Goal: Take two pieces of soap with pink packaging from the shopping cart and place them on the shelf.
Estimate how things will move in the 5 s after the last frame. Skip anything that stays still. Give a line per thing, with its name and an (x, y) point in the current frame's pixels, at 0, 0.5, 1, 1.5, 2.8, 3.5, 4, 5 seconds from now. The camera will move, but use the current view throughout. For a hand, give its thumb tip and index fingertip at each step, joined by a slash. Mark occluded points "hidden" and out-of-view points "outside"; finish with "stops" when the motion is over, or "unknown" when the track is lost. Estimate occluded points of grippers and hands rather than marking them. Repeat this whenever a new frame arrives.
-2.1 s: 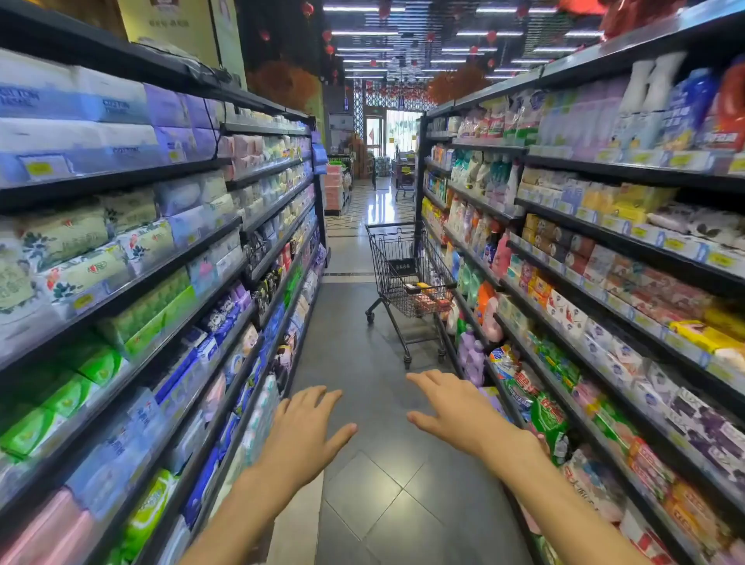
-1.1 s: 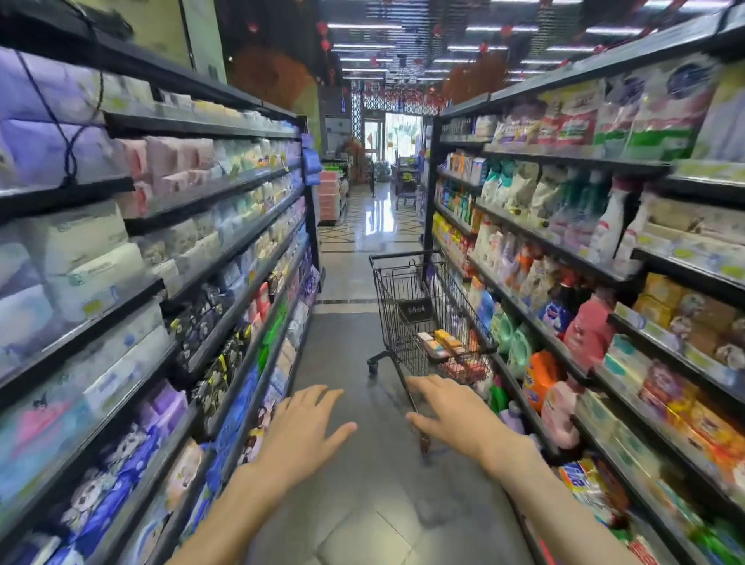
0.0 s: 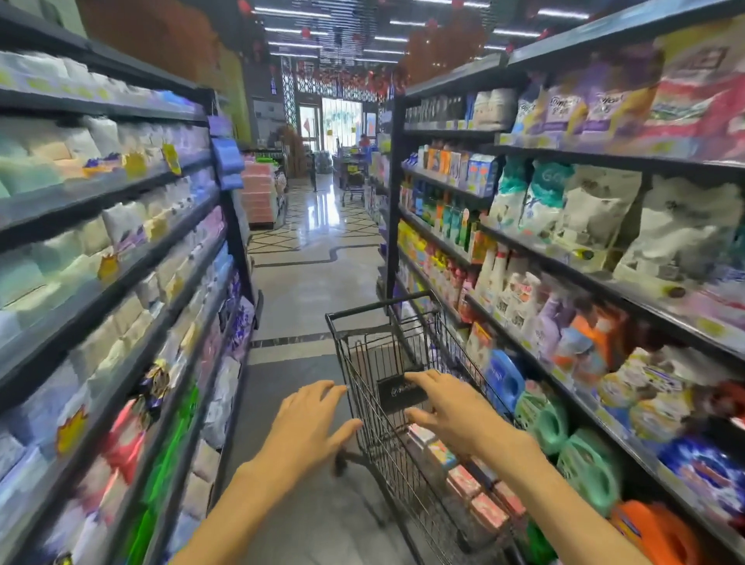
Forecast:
pink and white soap box: (463, 480) (463, 480) (463, 480) (463, 480) (463, 480) (464, 470) (466, 445) (630, 492)
peach-pink soap box: (489, 510) (489, 510) (489, 510) (489, 510) (489, 510) (484, 507) (487, 481) outside
left hand: (364, 419)/(349, 378) (435, 313)/(432, 298) (501, 322)/(512, 319) (475, 419)/(489, 416) (454, 476)/(469, 467) (460, 467)/(468, 464) (460, 443)/(467, 441) (609, 475)/(647, 476)
right hand: (406, 406)/(406, 367) (459, 314)/(467, 295) (524, 332)/(543, 324) (504, 433)/(521, 437) (488, 519)/(498, 494) (511, 534)/(489, 502) (481, 480)/(490, 481) outside

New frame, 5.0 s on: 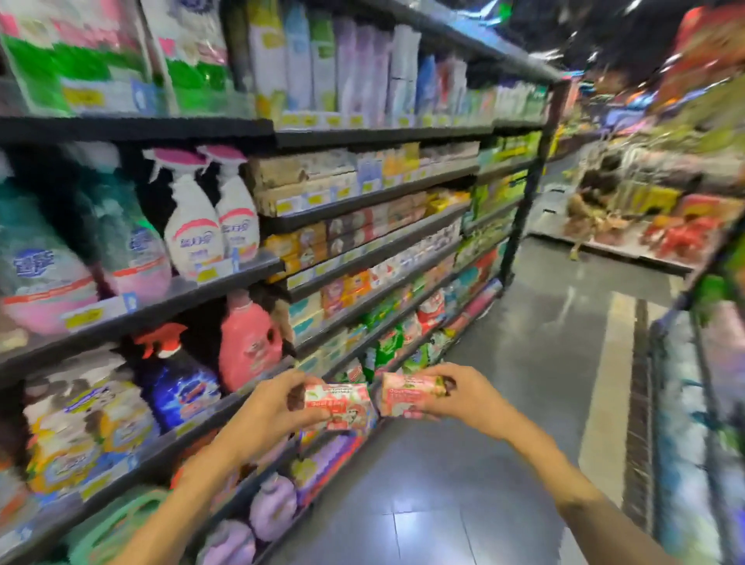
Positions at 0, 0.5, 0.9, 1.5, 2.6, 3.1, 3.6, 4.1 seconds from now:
pink and white soap box: (336, 405) (531, 315) (560, 270) (524, 221) (436, 200) (418, 210) stops
peach-pink soap box: (413, 394) (604, 324) (616, 280) (564, 223) (448, 195) (436, 196) (431, 200) (428, 206)
left hand: (330, 418)/(322, 391) (528, 319)/(520, 302) (559, 270)/(554, 258) (522, 222)/(517, 214) (429, 206)/(418, 201) (413, 217)/(400, 213) stops
right hand: (421, 411)/(420, 384) (612, 330)/(607, 318) (621, 284)/(620, 274) (570, 225)/(567, 220) (448, 200)/(439, 194) (435, 200)/(425, 196) (429, 205)/(420, 200) (425, 211)/(417, 205)

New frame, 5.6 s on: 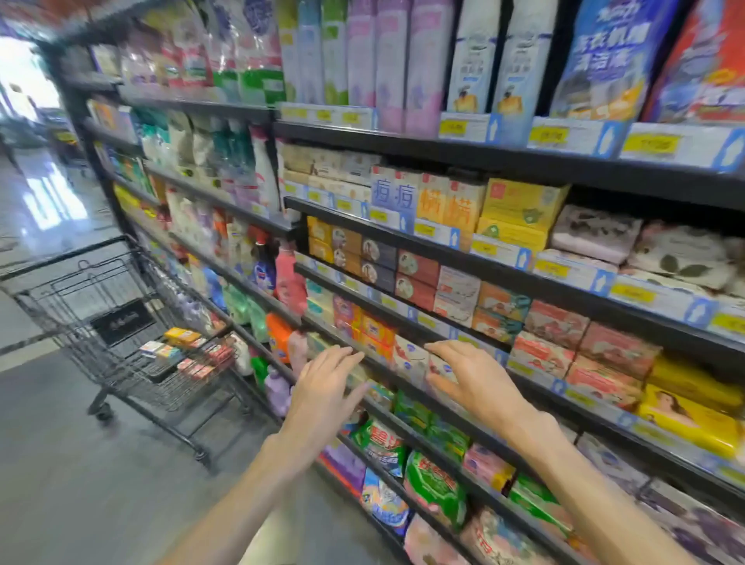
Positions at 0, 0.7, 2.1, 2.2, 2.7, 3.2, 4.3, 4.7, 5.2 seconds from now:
pink and white soap box: (189, 366) (189, 366) (189, 366) (189, 366) (189, 366) (189, 366) (189, 366) (189, 366) (178, 354)
left hand: (368, 384)/(361, 356) outside outside outside (117, 243)/(129, 236) (165, 293)/(178, 289) (183, 359)/(190, 356) (170, 365)/(181, 360) (167, 351)/(177, 345)
right hand: (428, 377)/(427, 347) (41, 421)/(46, 381) (1, 252)/(5, 233) (22, 245)/(29, 228) (136, 242)/(150, 228) (179, 292)/(195, 286) (192, 356)/(206, 355) (204, 371)/(216, 363) (194, 370)/(200, 368)

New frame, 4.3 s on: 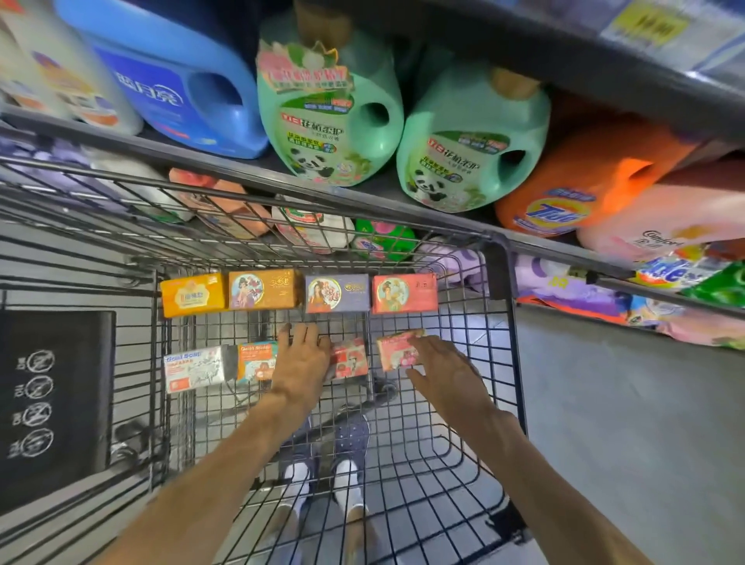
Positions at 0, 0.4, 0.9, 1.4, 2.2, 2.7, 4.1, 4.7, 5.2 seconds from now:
pink and white soap box: (347, 360) (347, 360) (328, 371) (429, 383) hidden hidden hidden hidden hidden
peach-pink soap box: (400, 351) (400, 351) (392, 365) (570, 390) hidden hidden hidden hidden outside
left hand: (332, 364)/(325, 340) (314, 389)/(321, 363) (305, 390)/(304, 359) (398, 413)/(396, 350) unknown
right hand: (405, 367)/(411, 336) (415, 357)/(406, 321) (412, 376)/(410, 361) (590, 422)/(593, 379) unknown

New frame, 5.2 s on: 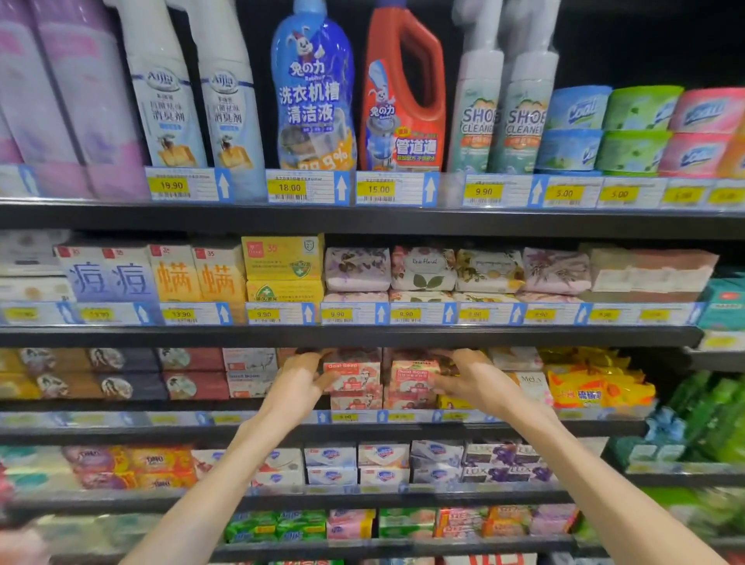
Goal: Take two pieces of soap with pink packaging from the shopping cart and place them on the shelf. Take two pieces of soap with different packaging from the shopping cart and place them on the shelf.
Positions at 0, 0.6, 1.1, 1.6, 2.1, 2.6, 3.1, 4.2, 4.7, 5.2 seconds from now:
left hand: (337, 371)/(328, 359) (333, 375)/(340, 352) (329, 384)/(336, 362) (331, 383)/(332, 358) (276, 474)/(265, 427) outside unknown
right hand: (427, 378)/(434, 354) (419, 373)/(421, 343) (423, 371)/(427, 361) (424, 387)/(430, 366) (345, 457)/(333, 412) outside unknown

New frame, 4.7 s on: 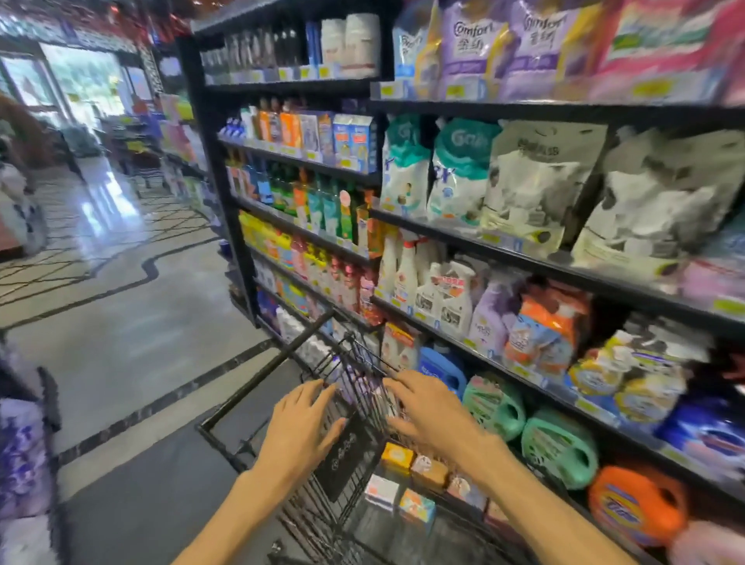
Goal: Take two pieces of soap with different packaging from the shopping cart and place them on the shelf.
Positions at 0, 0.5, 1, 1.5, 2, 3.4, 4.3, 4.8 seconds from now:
white soap box: (382, 490) (382, 490) (382, 490) (382, 490) (378, 489) (667, 502) hidden hidden
orange and teal soap box: (417, 507) (417, 507) (417, 507) (417, 507) (412, 503) outside hidden hidden
left hand: (347, 417)/(335, 386) (405, 417)/(401, 400) (379, 474)/(385, 454) (373, 494)/(380, 477) (370, 492)/(377, 477) (643, 500)/(663, 488) unknown
right hand: (389, 421)/(387, 378) (441, 423)/(445, 397) (422, 484)/(429, 469) (417, 502)/(425, 488) (417, 508)/(426, 494) outside unknown

